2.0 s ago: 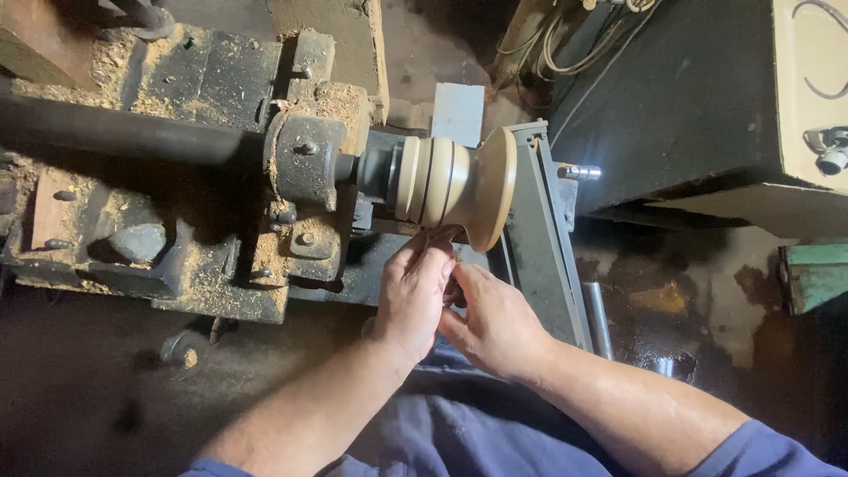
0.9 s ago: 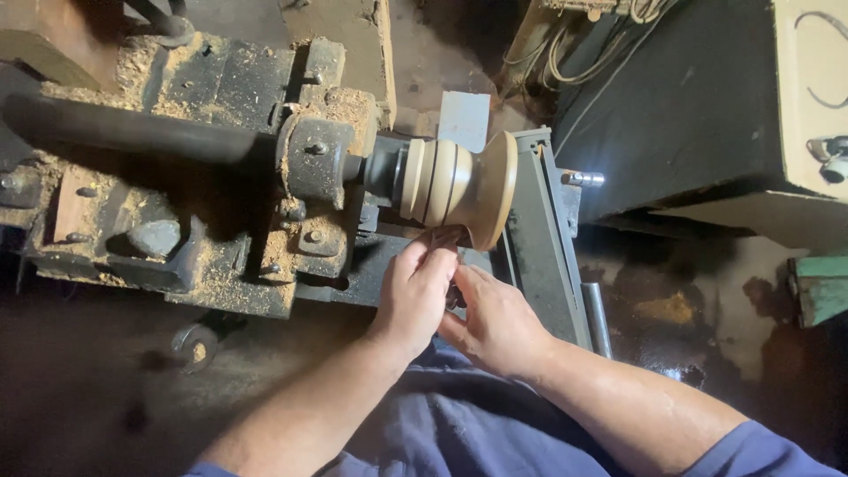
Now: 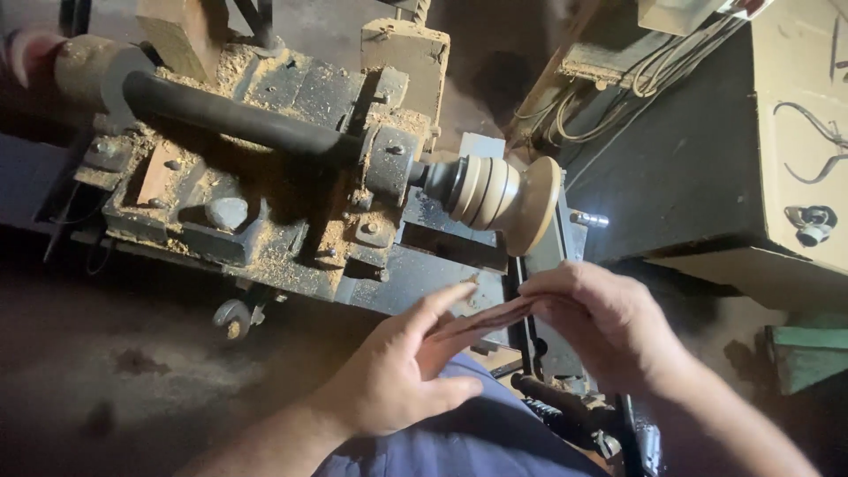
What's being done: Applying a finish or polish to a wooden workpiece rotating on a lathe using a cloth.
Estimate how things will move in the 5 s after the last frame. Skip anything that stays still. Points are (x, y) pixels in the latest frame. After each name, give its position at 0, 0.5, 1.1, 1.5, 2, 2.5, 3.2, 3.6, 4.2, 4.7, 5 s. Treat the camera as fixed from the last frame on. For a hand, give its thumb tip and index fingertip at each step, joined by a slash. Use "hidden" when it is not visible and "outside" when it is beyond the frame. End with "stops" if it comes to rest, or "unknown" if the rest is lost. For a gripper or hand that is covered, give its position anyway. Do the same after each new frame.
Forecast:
pink polishing cloth: (484, 322) (513, 223) (477, 218) (478, 213) (480, 208) (490, 208) stops
left hand: (476, 389)/(475, 282) (492, 283)/(479, 313) (446, 261)/(460, 299) (446, 249)/(456, 296) (452, 250)/(457, 292) (459, 250)/(464, 293) (447, 270)/(460, 223) (450, 265)/(464, 213) (446, 265)/(467, 213) (439, 258)/(465, 214) (432, 255)/(467, 216)
right hand: (537, 307)/(525, 295) (539, 102)/(546, 124) (491, 135)/(493, 129) (498, 148)/(499, 146) (485, 141)/(498, 150) (494, 144)/(508, 149) (500, 143)/(508, 141) (495, 137)/(505, 137) (480, 129)/(498, 128) (481, 131)/(496, 122) (484, 134)/(502, 126)

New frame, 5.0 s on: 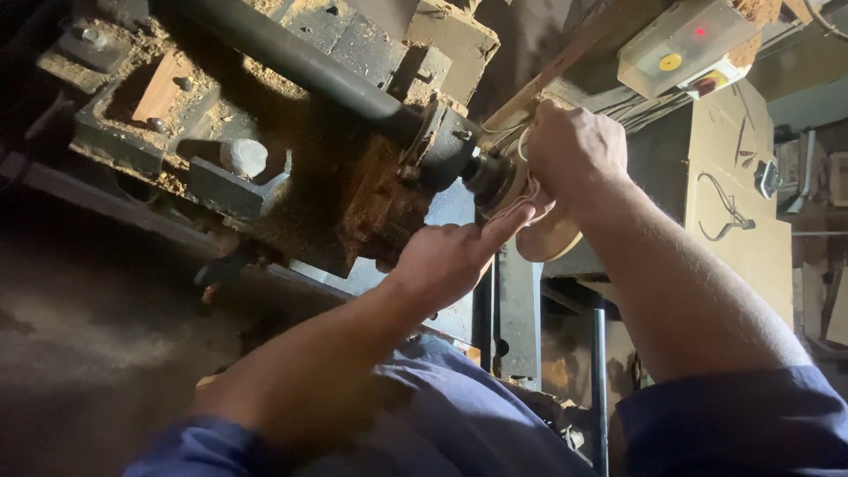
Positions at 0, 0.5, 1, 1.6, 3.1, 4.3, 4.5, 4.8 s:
pink polishing cloth: (535, 201) (531, 202) (533, 202) (525, 222) (520, 232) stops
left hand: (470, 241)/(526, 208) (467, 241)/(524, 211) (473, 238)/(528, 208) (476, 250)/(492, 230) (489, 237)/(463, 246) (484, 238)/(452, 248) (491, 238)/(457, 245) (484, 238)/(452, 246)
right hand: (534, 134)/(546, 131) (534, 131)/(547, 133) (546, 129)/(555, 131) (506, 281)/(508, 245) (515, 262)/(509, 264) (513, 268)/(509, 260) (511, 272)/(507, 265) (512, 264)/(510, 261)

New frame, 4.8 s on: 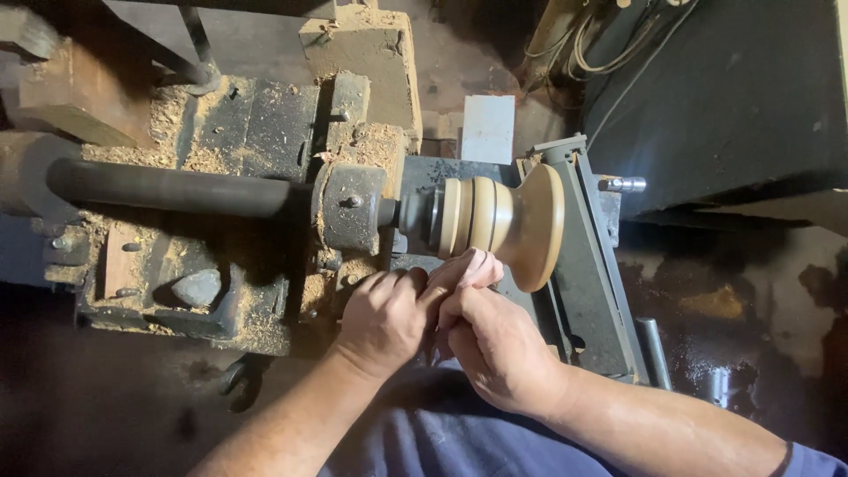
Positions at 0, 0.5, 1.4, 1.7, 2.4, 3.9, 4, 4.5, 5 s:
pink polishing cloth: (474, 269) (471, 267) (471, 266) (479, 271) (485, 275) (478, 318) (454, 361) (465, 398) (472, 336)
left hand: (441, 290)/(415, 304) (438, 290)/(417, 300) (439, 285)/(422, 290) (444, 287)/(418, 303) (448, 285)/(422, 304) (439, 342)/(445, 320) (409, 371)/(408, 323) outside/(456, 468) (483, 329)/(488, 341)
right hand: (464, 327)/(451, 333) (461, 328)/(449, 331) (466, 330)/(451, 328) (468, 330)/(453, 330) (461, 321)/(455, 332) (496, 396)/(481, 396) (558, 393)/(505, 380) (540, 370)/(520, 355) (451, 367)/(454, 333)

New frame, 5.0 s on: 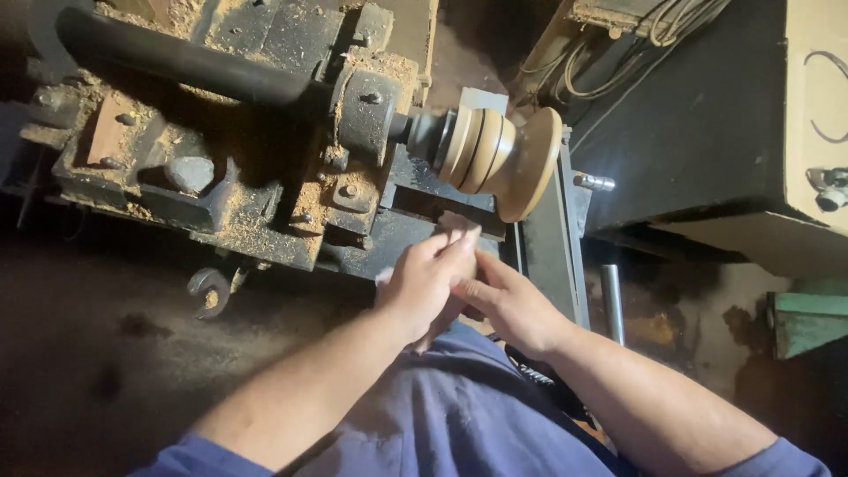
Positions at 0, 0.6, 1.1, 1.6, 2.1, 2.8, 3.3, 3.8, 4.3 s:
pink polishing cloth: (457, 252) (472, 232) (467, 237) (464, 234) (484, 212) (487, 212) (490, 213) (487, 212) (440, 233)
left hand: (471, 240)/(471, 259) (480, 234)/(460, 278) (431, 259)/(470, 269) (481, 220)/(475, 235) (505, 220)/(485, 233) (499, 212)/(485, 234) (505, 222)/(485, 232) (499, 218)/(490, 235) (447, 226)/(443, 244)
right hand: (435, 274)/(436, 258) (446, 310)/(446, 299) (451, 298)/(468, 329) (447, 310)/(466, 314) (472, 304)/(492, 307) (472, 303)/(486, 303) (465, 303)/(493, 312) (470, 301)/(491, 305) (457, 300)/(460, 301)

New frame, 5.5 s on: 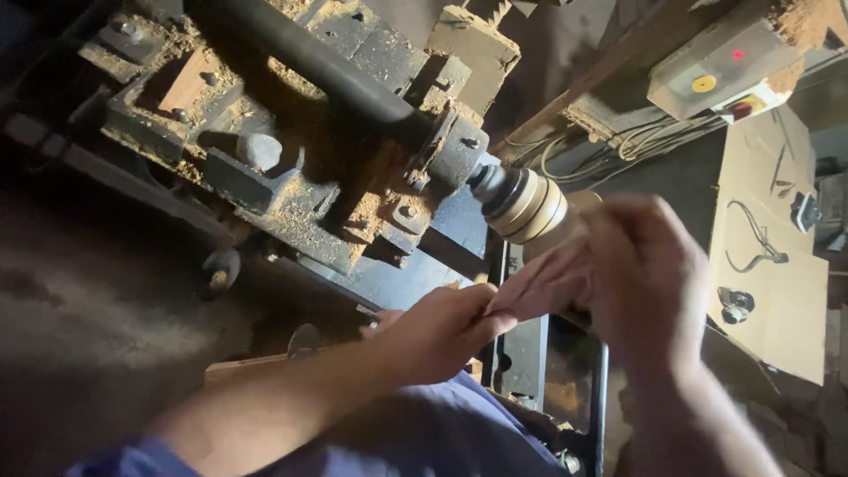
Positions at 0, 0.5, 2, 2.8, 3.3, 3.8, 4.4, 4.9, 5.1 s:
pink polishing cloth: (543, 281) (527, 265) (523, 217) (527, 212) (526, 211) (526, 214) (527, 216) (529, 222) (508, 240)
left hand: (510, 319)/(496, 335) (507, 292)/(523, 287) (478, 258)/(515, 210) (478, 257)/(514, 214) (475, 258)/(510, 213) (475, 255)/(513, 209) (479, 259)/(513, 220) (485, 266)/(512, 228) (474, 261)/(516, 239)
right hand: (599, 218)/(582, 224) (509, 235)/(527, 217) (530, 151)/(538, 153) (528, 148)/(541, 147) (527, 151)/(538, 150) (529, 154)/(541, 152) (533, 149)/(543, 149) (530, 153)/(548, 150) (526, 255)/(538, 234)

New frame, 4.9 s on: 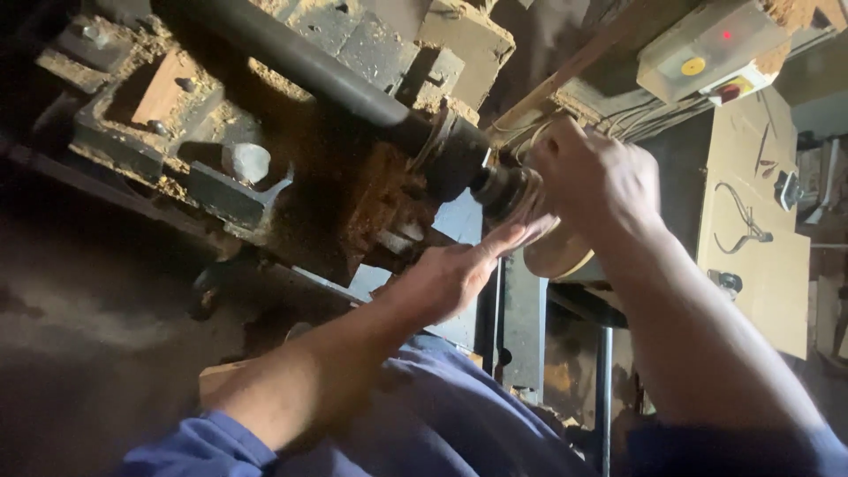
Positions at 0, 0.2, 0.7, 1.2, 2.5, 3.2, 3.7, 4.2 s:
pink polishing cloth: (533, 220) (513, 240) (517, 224) (523, 232) (533, 202) stops
left hand: (488, 267)/(517, 229) (476, 260)/(520, 239) (499, 275)/(517, 216) (498, 265)/(528, 224) (504, 255)/(532, 207) (473, 244)/(519, 220) stops
right hand: (532, 148)/(550, 144) (533, 257)/(545, 235) (503, 270)/(519, 216) (508, 263)/(514, 213) (518, 135)/(540, 144) (509, 135)/(530, 151) stops

